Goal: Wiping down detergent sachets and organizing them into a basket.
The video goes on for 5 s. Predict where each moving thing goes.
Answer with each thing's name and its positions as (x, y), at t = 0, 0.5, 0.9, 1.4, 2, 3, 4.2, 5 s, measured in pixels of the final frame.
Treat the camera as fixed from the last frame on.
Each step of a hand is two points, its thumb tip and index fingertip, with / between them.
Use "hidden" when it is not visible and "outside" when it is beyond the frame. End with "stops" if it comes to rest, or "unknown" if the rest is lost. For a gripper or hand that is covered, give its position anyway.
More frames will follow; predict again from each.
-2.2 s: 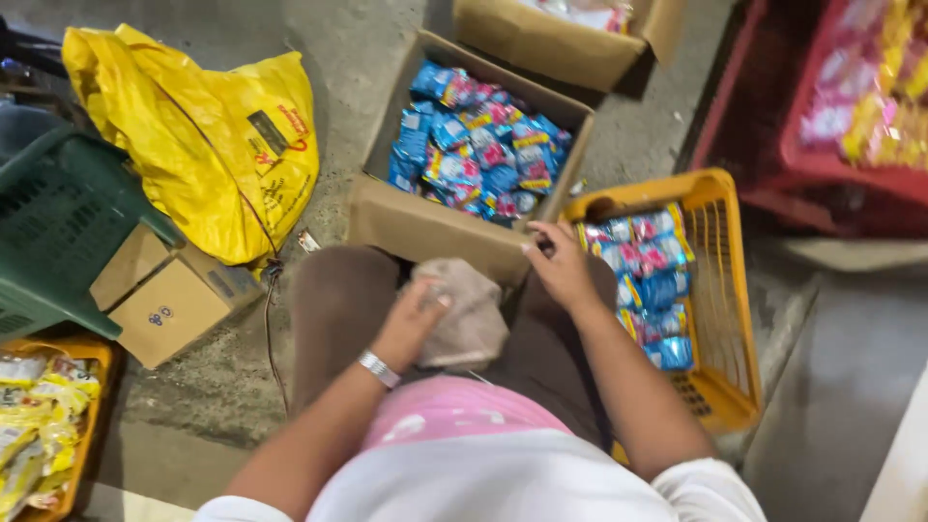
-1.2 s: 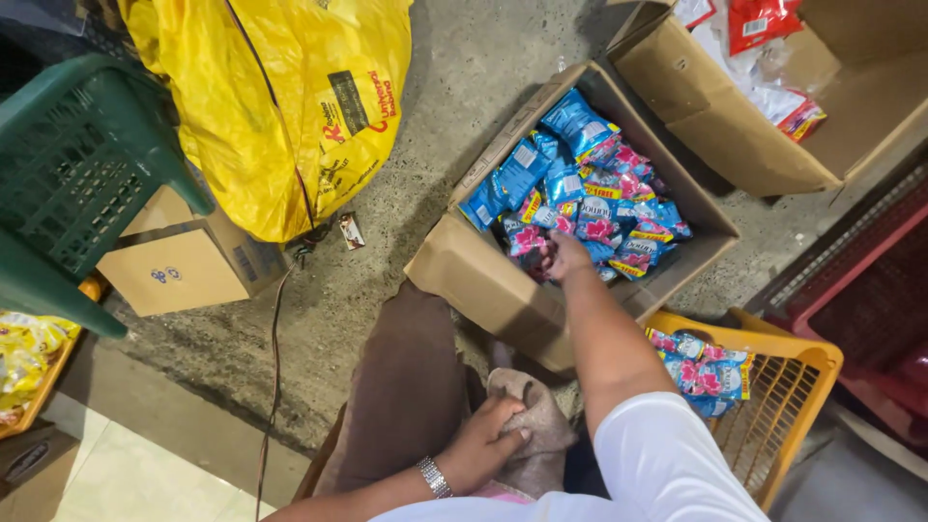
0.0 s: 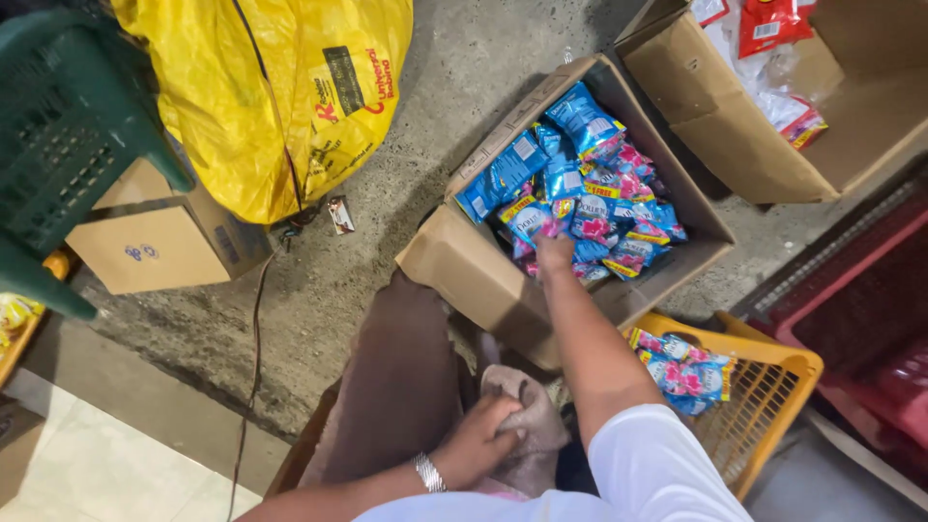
gray-brown cloth: (528, 423) (525, 468) outside outside outside outside outside outside
blue Downy sachet strip: (534, 226) (572, 437) outside outside outside outside outside outside
left hand: (519, 439)/(519, 413) (509, 430)/(525, 403) outside outside outside outside outside outside
right hand: (533, 236)/(541, 230) (579, 451)/(594, 390) outside outside outside outside outside outside

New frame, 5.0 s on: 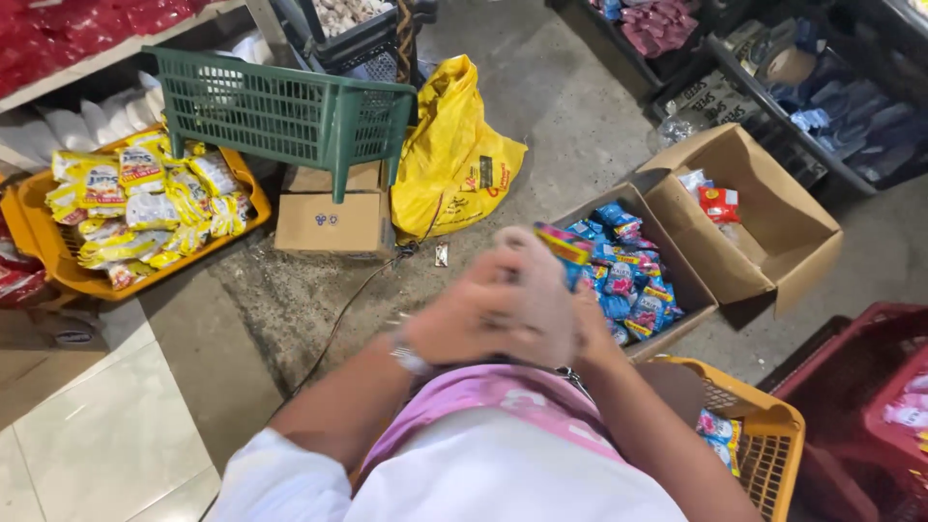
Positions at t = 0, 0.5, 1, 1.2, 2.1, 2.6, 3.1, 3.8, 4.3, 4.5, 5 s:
gray-brown cloth: (536, 297) (505, 293) (538, 298) (552, 306) (544, 327) (549, 311) (571, 336) (594, 358) (572, 357) (575, 359) (589, 361)
blue Downy sachet strip: (568, 258) (595, 291) (640, 295) (629, 303) (613, 336) (597, 336) (661, 357) (628, 363) outside outside (624, 508)
left hand: (522, 341)/(521, 314) (503, 264)/(496, 225) (538, 293)/(538, 260) (552, 307)/(557, 268) (549, 327)/(562, 279) (555, 341)/(577, 299) (563, 355)/(590, 313) (586, 379)/(624, 339) (566, 364)/(588, 328) (569, 361)/(591, 325) (579, 361)/(600, 326)
right hand: (549, 279)/(541, 266) (599, 292)/(578, 275) (648, 293)/(634, 274) (606, 304)/(607, 293) (691, 362)/(682, 346) (597, 351)/(596, 342) (688, 356)/(683, 343) (646, 374)/(664, 353) (706, 519)/(715, 514) outside outside

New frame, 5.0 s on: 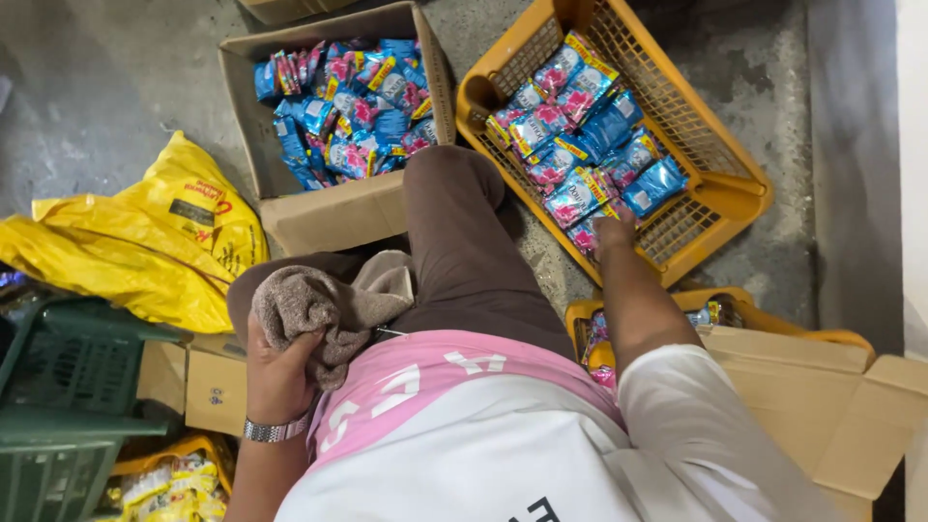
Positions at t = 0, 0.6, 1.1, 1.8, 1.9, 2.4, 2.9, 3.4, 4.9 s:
gray-brown cloth: (326, 312) (319, 311) (322, 293) (324, 263) (324, 262) (317, 273) (213, 341) (192, 366) (308, 370)
blue Downy sachet pack: hidden hidden (341, 118) (339, 108) (352, 121) (139, 126) (190, 278) (222, 424) (628, 161)
left hand: (318, 332)/(286, 286) (315, 320)/(287, 276) (320, 295)/(318, 259) (328, 275)/(328, 252) (328, 273)/(328, 251) (310, 275)/(307, 247) (228, 350)/(173, 314) (201, 363)/(136, 357) (294, 378)/(268, 328)
right hand: (594, 220)/(617, 205) (485, 128)/(487, 111) (371, 165)/(374, 157) (370, 122)/(383, 98) (376, 130)/(388, 122) (239, 111)/(225, 97) (243, 194)/(227, 209) (240, 326)/(215, 329) (630, 161)/(640, 140)

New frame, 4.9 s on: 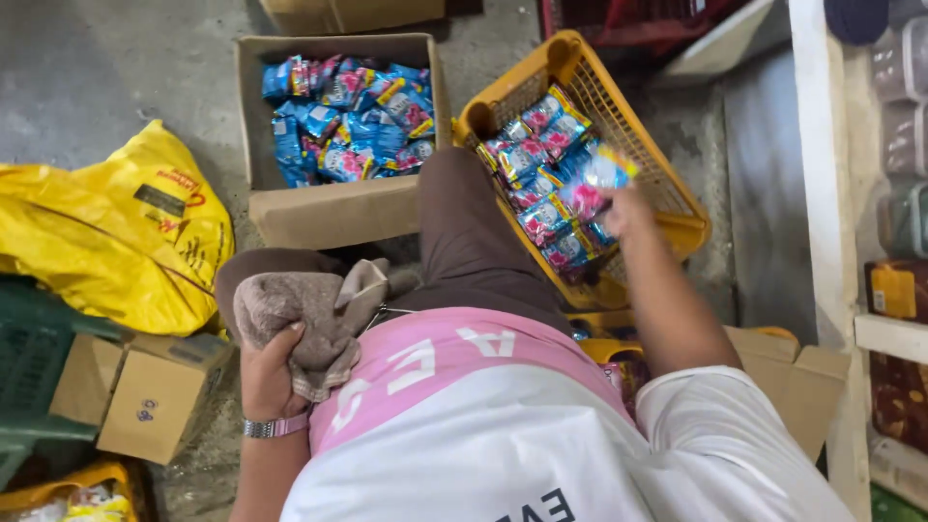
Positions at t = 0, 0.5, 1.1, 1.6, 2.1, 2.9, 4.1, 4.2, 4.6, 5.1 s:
gray-brown cloth: (312, 322) (329, 305) (319, 301) (356, 267) (355, 246) (356, 263) (315, 229) (317, 225) (322, 259) (338, 275)
blue Downy sachet pack: (597, 181) (559, 215) hidden hidden hidden hidden hidden hidden hidden hidden
long blue Downy sachet strip: (344, 162) (344, 162) (344, 162) (344, 162) (358, 178) (335, 125) (299, 170) (295, 175) (317, 169) (377, 197)
left hand: (299, 326)/(276, 277) (326, 307)/(301, 259) (311, 301)/(285, 266) (364, 276)/(348, 244) (360, 260)/(355, 234) (354, 257)/(339, 229) (356, 258)/(289, 214) (363, 260)/(310, 217) (339, 267)/(259, 218) (362, 280)/(291, 227)
right hand: (595, 187)/(602, 172) (566, 215)/(573, 213) (493, 147)/(495, 136) (395, 181)/(399, 171) (385, 187)/(393, 180) (375, 85)/(366, 91) (319, 199)/(273, 230) (326, 170)/(277, 208) (319, 117)/(263, 154) (316, 143)/(283, 145)

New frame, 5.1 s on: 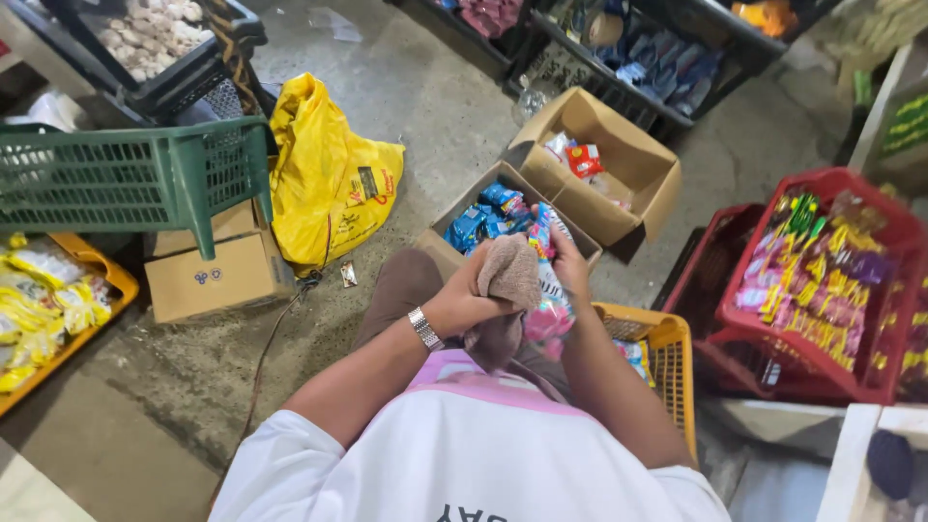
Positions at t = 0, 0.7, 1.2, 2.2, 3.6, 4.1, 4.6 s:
gray-brown cloth: (505, 293) (488, 276) (512, 312) (530, 288) (468, 268) (502, 298) (527, 277)
long blue Downy sachet strip: (548, 283) (528, 268) (547, 284) (588, 236) (534, 257) (559, 275) hidden
left hand: (516, 309)/(515, 245) (498, 285)/(499, 231) (517, 323)/(530, 274) (522, 317)/(533, 261) (467, 255)/(470, 220) (508, 314)/(518, 262) (541, 321)/(553, 276)
right hand: (558, 226)/(539, 211) (527, 288)/(480, 272) (575, 259)/(526, 254) (644, 251)/(551, 212) (495, 296)/(491, 242) (630, 233)/(558, 208) (556, 243)/(495, 246)

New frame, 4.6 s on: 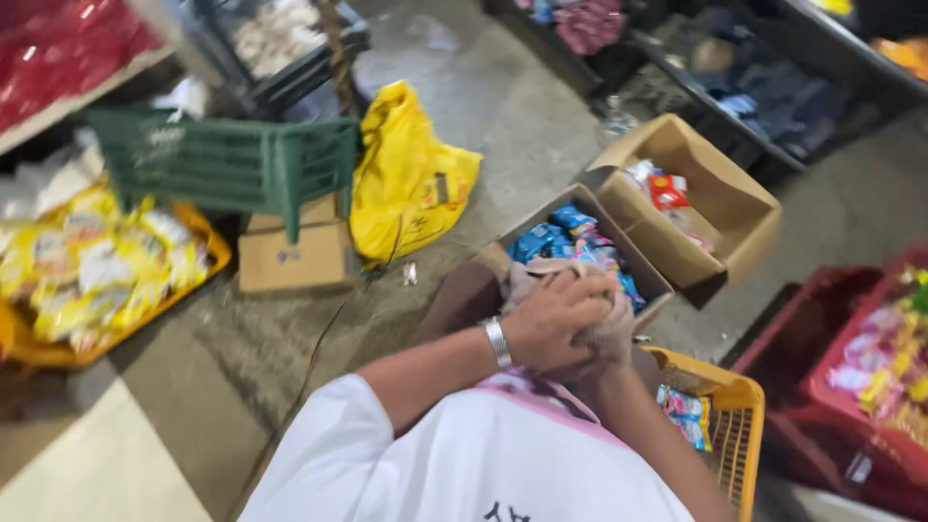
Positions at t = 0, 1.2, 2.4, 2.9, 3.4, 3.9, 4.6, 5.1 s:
gray-brown cloth: (580, 304) (537, 301) (543, 287) (546, 293) (545, 294) (477, 298) (491, 323) (461, 298)
long blue Downy sachet strip: hidden (585, 275) (595, 276) (590, 283) (549, 305) (632, 269) (699, 232) (590, 263)
left hand: (590, 352)/(609, 306) (534, 321)/(549, 262) (542, 288)/(544, 249) (540, 290)/(546, 250) (554, 291)/(553, 254) (458, 271)/(452, 241) (465, 352)/(471, 339) (567, 291)/(580, 270)
right hand: (615, 270)/(549, 267) (603, 289)/(550, 265) (600, 275)/(560, 242) (576, 290)/(558, 287) (512, 336)/(499, 325) (610, 290)/(590, 269) (701, 221)/(688, 192) (588, 272)/(578, 252)

